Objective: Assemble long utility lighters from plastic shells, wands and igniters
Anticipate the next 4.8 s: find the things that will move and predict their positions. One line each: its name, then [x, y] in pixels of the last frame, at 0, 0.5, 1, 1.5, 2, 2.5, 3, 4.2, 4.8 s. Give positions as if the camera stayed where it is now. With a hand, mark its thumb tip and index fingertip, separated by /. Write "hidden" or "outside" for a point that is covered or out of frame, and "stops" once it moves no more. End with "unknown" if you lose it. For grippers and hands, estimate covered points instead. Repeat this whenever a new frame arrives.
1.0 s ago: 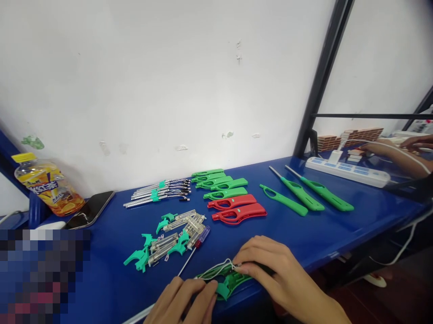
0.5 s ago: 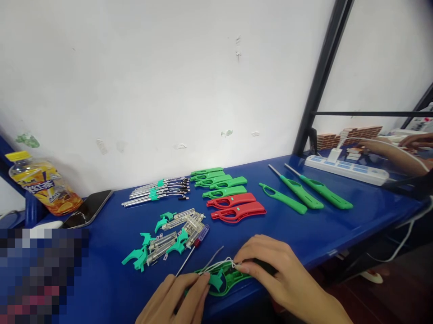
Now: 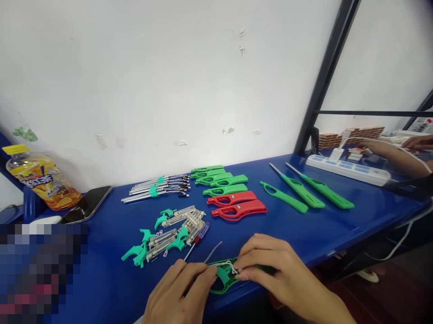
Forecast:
metal lighter wand with teal collar and wires: [166, 302] [165, 299] [167, 298] [163, 302] [159, 306] [160, 306] [158, 306] [161, 301] [157, 301]
right hand: [235, 273]/[232, 277] [234, 276]/[233, 277] [235, 274]/[234, 275] [237, 275]/[237, 284] [237, 275]/[234, 282] [239, 275]/[242, 285] [235, 270]/[236, 278] [232, 273]/[233, 278] [231, 266]/[233, 272]

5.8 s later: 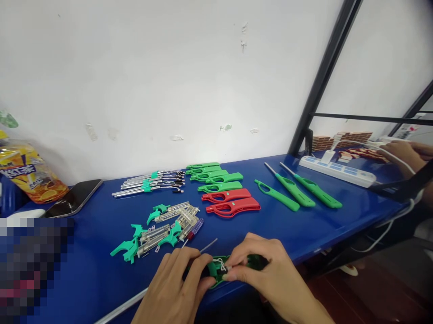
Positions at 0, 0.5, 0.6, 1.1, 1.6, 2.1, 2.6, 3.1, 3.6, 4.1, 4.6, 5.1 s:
metal lighter wand with teal collar and wires: [143, 294] [143, 295] [143, 295] [143, 294] [141, 295] [141, 293] [142, 294] [146, 281] stops
left hand: [204, 277]/[212, 262] [204, 280]/[213, 264] [204, 279]/[212, 263] [206, 277]/[212, 258] [204, 276]/[211, 261] [203, 274]/[212, 260] [185, 279]/[199, 256] [174, 273]/[184, 267] [173, 270]/[182, 275] [165, 276]/[187, 274] [161, 277]/[186, 273] [169, 272]/[183, 270]
right hand: [222, 272]/[226, 271] [221, 275]/[228, 280] [223, 277]/[228, 280] [229, 268]/[228, 277] [225, 264]/[229, 278] [228, 274]/[224, 284] [231, 271]/[225, 271] [231, 268]/[225, 271] [231, 268]/[226, 271] [232, 266]/[226, 270] [218, 245]/[209, 246] [223, 242]/[217, 247]

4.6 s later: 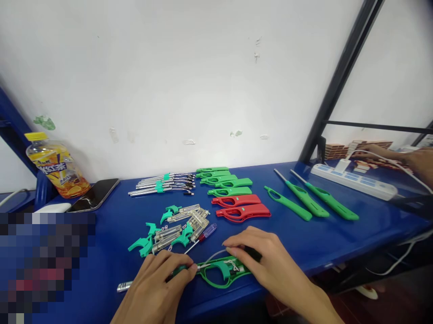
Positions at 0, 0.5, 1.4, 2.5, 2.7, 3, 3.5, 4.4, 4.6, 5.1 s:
clear lighter gas tank: hidden hidden hidden [199, 213] [201, 208] [198, 208] [193, 215] [198, 219] [220, 208] [250, 247]
left hand: [175, 274]/[198, 273] [182, 270]/[195, 270] [170, 238]/[176, 245] [161, 241]/[166, 253] [164, 236]/[167, 248] [169, 219]/[174, 220] [175, 216]/[179, 220] [175, 219]/[158, 247] [183, 221]/[184, 232] [213, 251]/[223, 249]
right hand: [229, 247]/[221, 248] [235, 245]/[228, 250] [203, 226]/[200, 231] [199, 215]/[198, 215] [199, 211]/[197, 211] [195, 211]/[192, 210] [190, 221]/[187, 215] [199, 215]/[196, 225] [218, 210]/[213, 213] [243, 235]/[264, 256]

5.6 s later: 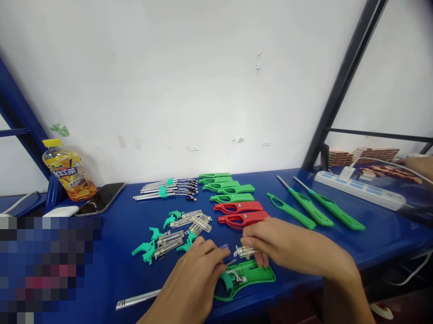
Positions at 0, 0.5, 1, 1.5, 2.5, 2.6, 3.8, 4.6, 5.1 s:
metal lighter wand with teal collar and wires: [152, 294] [152, 294] [153, 293] [153, 294] [154, 292] [154, 293] [155, 288] [156, 287] [134, 296]
clear lighter gas tank: [249, 250] [248, 248] [243, 247] [243, 245] [241, 244] [241, 244] [243, 237] [243, 237] [244, 242]
left hand: [217, 261]/[232, 257] [220, 252]/[229, 261] [223, 252]/[236, 257] [223, 252]/[237, 257] [223, 249]/[231, 255] [222, 248]/[231, 255] [217, 243]/[225, 252] [218, 245]/[227, 252] [213, 253]/[222, 239]
right hand: [242, 240]/[260, 261] [241, 238]/[255, 258] [241, 240]/[242, 247] [241, 236]/[242, 245] [238, 241]/[239, 248] [238, 241]/[237, 247] [238, 245]/[237, 244] [236, 246]/[233, 248] [239, 251]/[239, 250]

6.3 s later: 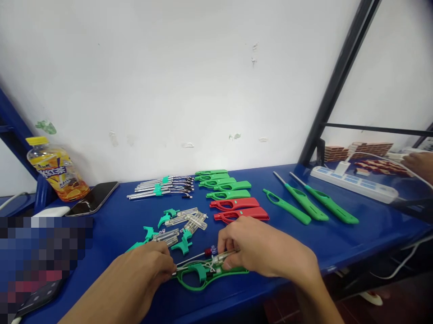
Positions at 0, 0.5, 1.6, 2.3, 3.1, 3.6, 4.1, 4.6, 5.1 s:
metal lighter wand with teal collar and wires: [175, 270] [175, 271] [172, 273] [111, 289] [119, 288] [133, 285] [133, 285] [132, 286] [145, 284]
clear lighter gas tank: [225, 257] [226, 257] [228, 256] [227, 261] [227, 265] [229, 264] stops
left hand: [167, 265]/[170, 284] [165, 269]/[172, 283] [163, 277]/[171, 282] [179, 265]/[189, 281] [176, 266]/[192, 278] [189, 288]/[212, 273] [188, 298]/[215, 279] [184, 294]/[214, 279] [163, 263]/[189, 254]
right hand: [226, 272]/[225, 262] [225, 271]/[225, 263] [229, 268]/[222, 266] [235, 262]/[224, 267] [227, 267]/[215, 269] [226, 266]/[218, 267] [225, 268]/[215, 264] [224, 270]/[217, 261] [205, 217]/[203, 217]

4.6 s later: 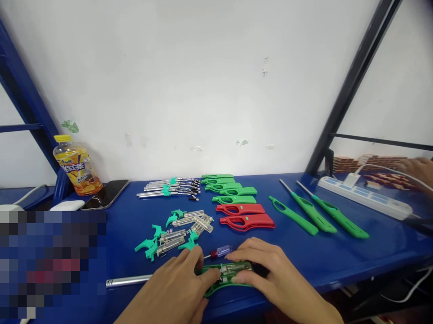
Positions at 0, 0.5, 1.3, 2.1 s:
metal lighter wand with teal collar and wires: [144, 279] [156, 279] stops
left hand: [190, 293]/[219, 282] [172, 261]/[195, 254] [133, 257]/[153, 232] [168, 239]/[181, 240]
right hand: [230, 273]/[223, 263] [213, 219]/[210, 219] [281, 207]/[277, 199] [278, 217]/[281, 214]

